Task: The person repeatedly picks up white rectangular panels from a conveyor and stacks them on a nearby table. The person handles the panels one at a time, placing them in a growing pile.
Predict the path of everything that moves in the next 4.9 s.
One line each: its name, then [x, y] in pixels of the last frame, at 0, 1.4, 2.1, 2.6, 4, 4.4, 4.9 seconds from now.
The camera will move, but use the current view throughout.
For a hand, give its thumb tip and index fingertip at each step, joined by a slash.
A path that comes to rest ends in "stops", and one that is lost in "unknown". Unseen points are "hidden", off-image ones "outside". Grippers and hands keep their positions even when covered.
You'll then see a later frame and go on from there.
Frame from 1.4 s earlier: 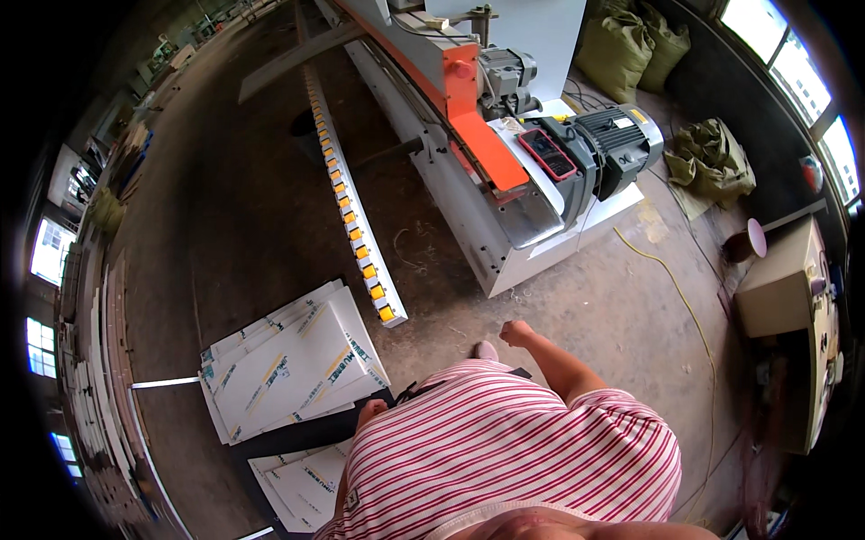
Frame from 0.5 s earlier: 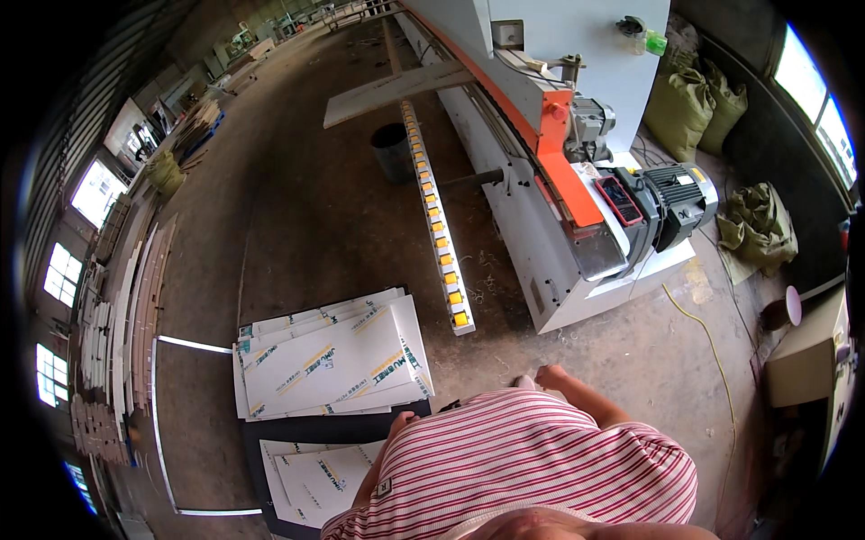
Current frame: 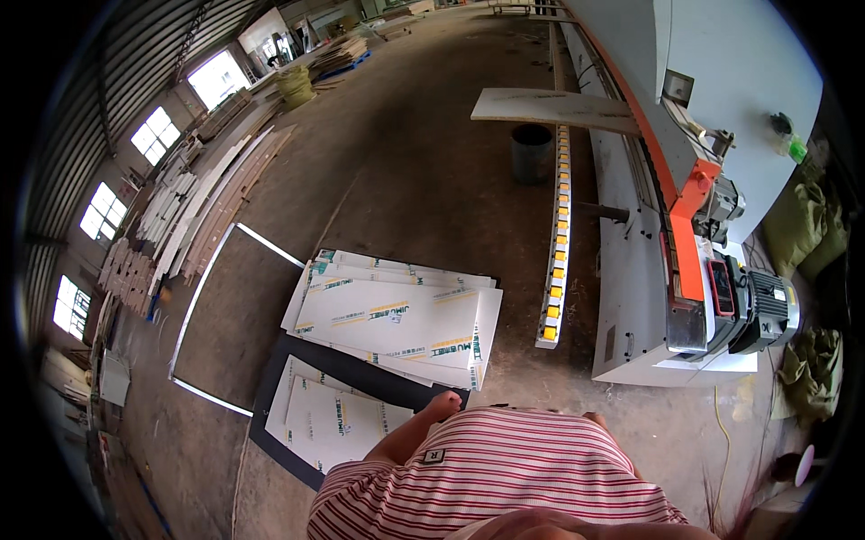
long white printed panel: [554, 108] [554, 108] [545, 200] [550, 265] [382, 318] stops
left hand: [461, 402]/[457, 403] [461, 297]/[468, 302] [478, 213]/[487, 220] [449, 278]/[454, 279] [405, 377]/[401, 370] [432, 403]/[431, 397] [449, 386]/[447, 385]
right hand: [578, 426]/[578, 427] [576, 429]/[577, 428] [586, 438]/[587, 433] [675, 365]/[665, 367] [488, 372]/[486, 373] [573, 409]/[575, 404] [581, 419]/[582, 415]

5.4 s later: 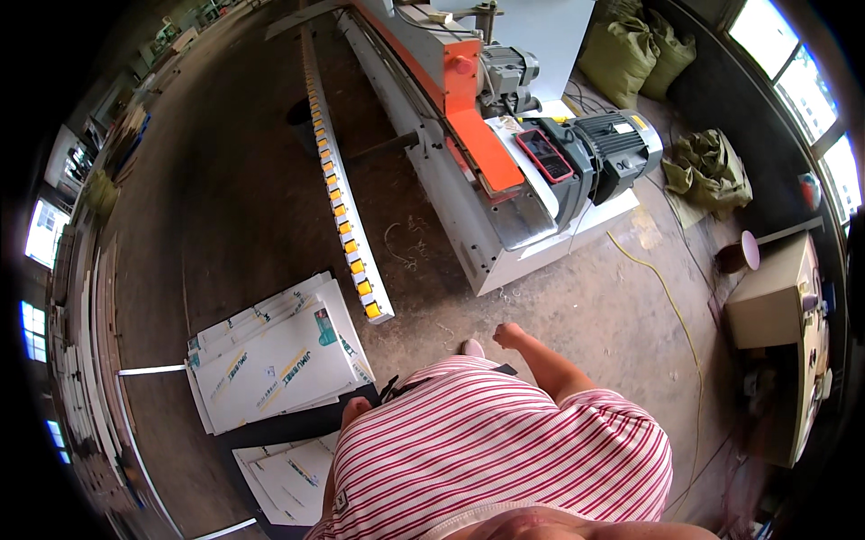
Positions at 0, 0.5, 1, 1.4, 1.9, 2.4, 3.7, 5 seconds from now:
left hand: [372, 407]/[367, 403] [376, 400]/[373, 405] [375, 399]/[371, 407] [376, 399]/[373, 400] [379, 399]/[377, 399] [383, 398]/[383, 401] [382, 404]/[377, 404] [321, 317]/[332, 315]
right hand: [500, 344]/[499, 339] [497, 348]/[496, 347] [494, 348]/[500, 352] [493, 349]/[496, 348] [494, 351]/[495, 350] [497, 354]/[496, 353] [492, 351]/[497, 351] [508, 356]/[508, 358]

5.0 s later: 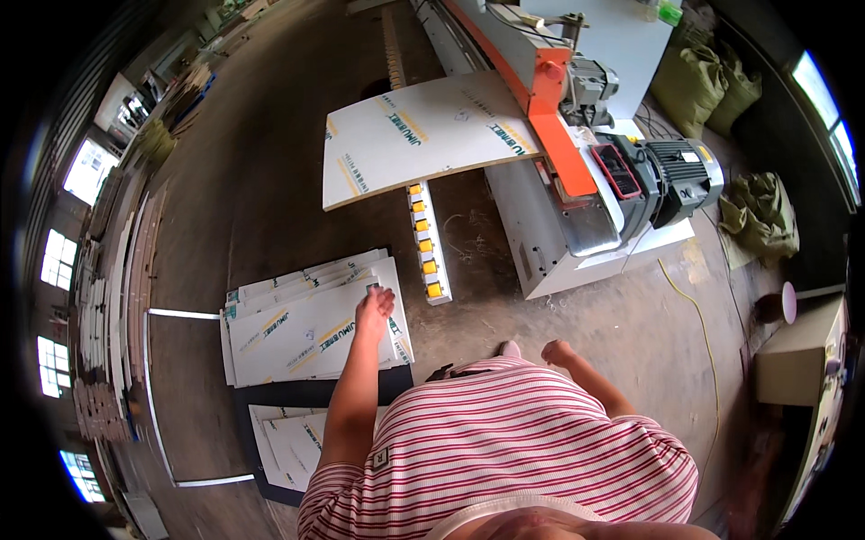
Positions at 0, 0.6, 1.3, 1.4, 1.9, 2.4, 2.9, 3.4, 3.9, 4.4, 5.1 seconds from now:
wide white printed panel: [426, 132] [449, 177] [436, 287] [432, 290] [390, 335] [317, 338] stops
left hand: [372, 290]/[383, 290] [364, 245]/[374, 243] [368, 363]/[374, 355] [370, 366]/[376, 360] [394, 377]/[398, 370] [371, 387]/[376, 389] [422, 397]/[424, 406] [405, 378]/[402, 376] [397, 381]/[394, 379] [402, 378]/[395, 381] [375, 316]/[381, 317]
right hand: [545, 358]/[545, 359] [589, 291]/[584, 293] [609, 275]/[602, 277] [591, 271]/[585, 272] [503, 314]/[510, 321] [436, 347]/[440, 347] [517, 336]/[521, 337] [544, 353]/[544, 349] [522, 339]/[525, 337] [527, 343]/[531, 341] [529, 342]/[532, 344]

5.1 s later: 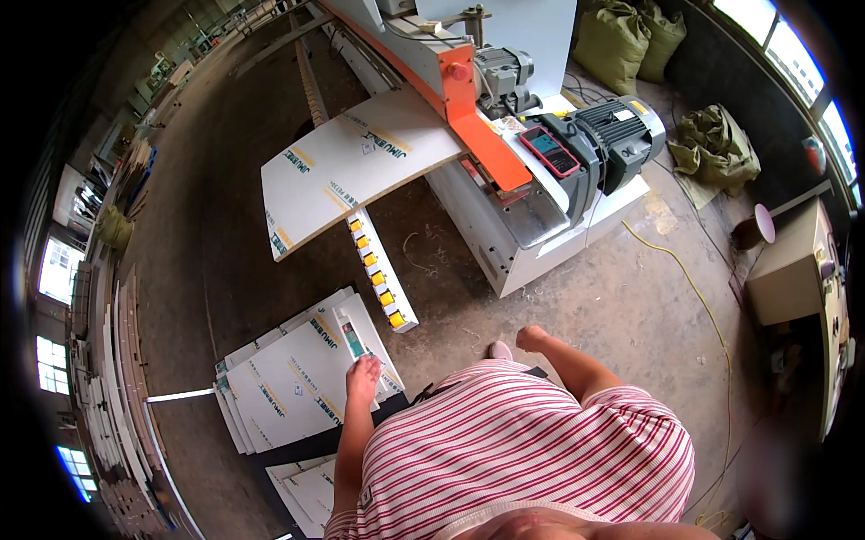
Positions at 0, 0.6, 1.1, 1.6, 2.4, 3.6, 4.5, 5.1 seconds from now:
wide white printed panel: [354, 165] [389, 202] [407, 257] [347, 361] [305, 418] [298, 376] stops
left hand: [362, 358]/[369, 358] [319, 288]/[336, 280] [336, 352]/[348, 343] [355, 414]/[362, 404] [347, 425]/[351, 422] [402, 395]/[404, 400] [404, 406]/[406, 410] [407, 415]/[409, 419]
right hand: [519, 345]/[522, 345] [532, 337]/[531, 338] [569, 221]/[568, 238] [498, 286]/[503, 283] [395, 368]/[403, 368] [524, 335]/[523, 332] [580, 183]/[572, 161] [587, 183]/[579, 160]

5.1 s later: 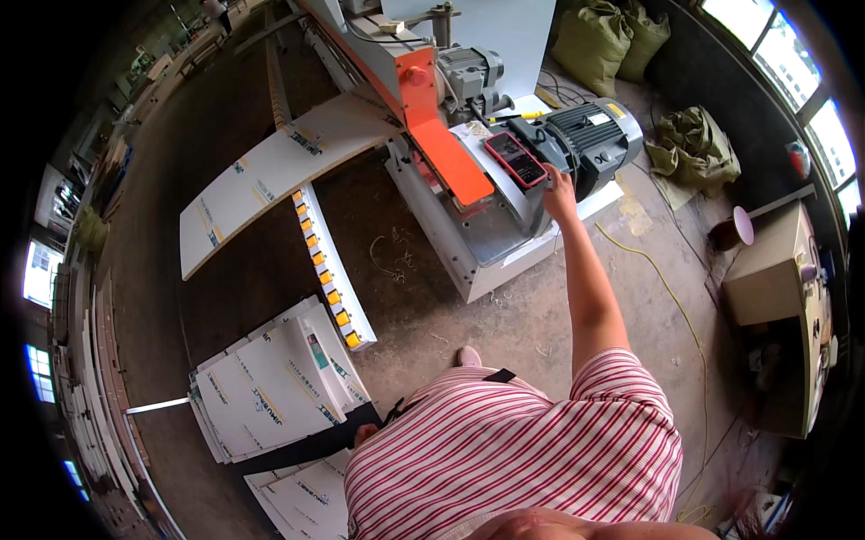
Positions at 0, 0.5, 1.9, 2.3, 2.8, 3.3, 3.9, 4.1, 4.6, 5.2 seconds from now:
long narrow white printed panel: [277, 167] [277, 167] [374, 368] [322, 411] [262, 408] stops
left hand: [374, 424]/[377, 428] [331, 386]/[335, 384] [341, 418]/[346, 409] [337, 425]/[337, 415] [377, 414]/[374, 416] [394, 431]/[395, 436] [378, 415]/[379, 418] [377, 420]/[371, 430] [364, 414]/[366, 417] [324, 353]/[333, 351]
right hand: [554, 190]/[546, 166] [531, 278]/[533, 270] [520, 274]/[525, 281] [434, 341]/[444, 344] [435, 368]/[434, 358] [512, 349]/[509, 348] [485, 352]/[487, 351] [484, 346]/[488, 345] [479, 353]/[484, 352] [493, 354]/[495, 351]

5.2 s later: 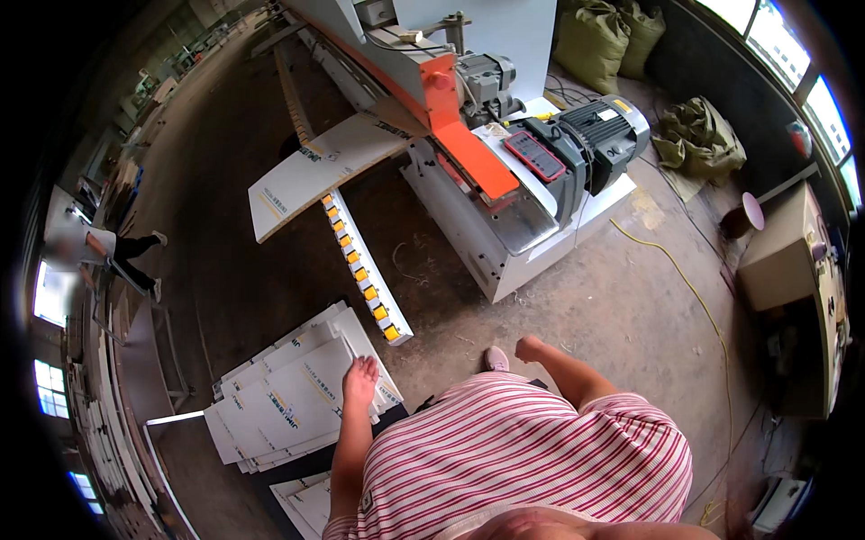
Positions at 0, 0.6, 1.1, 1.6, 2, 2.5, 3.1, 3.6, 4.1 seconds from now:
short white printed panel: [324, 166] [354, 210] [380, 284] [337, 400] [285, 415] [305, 440] [324, 447] [408, 452] [403, 499]
left hand: [354, 359]/[363, 358] [309, 262]/[320, 259] [300, 358]/[309, 349] [219, 406]/[216, 382] [254, 468]/[250, 447] [172, 466]/[164, 443] [244, 469]/[236, 448] [413, 486]/[409, 472] [431, 506]/[432, 499]
right hand: [522, 360]/[523, 357] [546, 375]/[546, 371] [538, 269]/[518, 278] [414, 310]/[396, 290] [361, 342]/[357, 341] [398, 380]/[395, 383] [436, 391]/[386, 375] [419, 432]/[404, 426] [430, 474]/[428, 467]

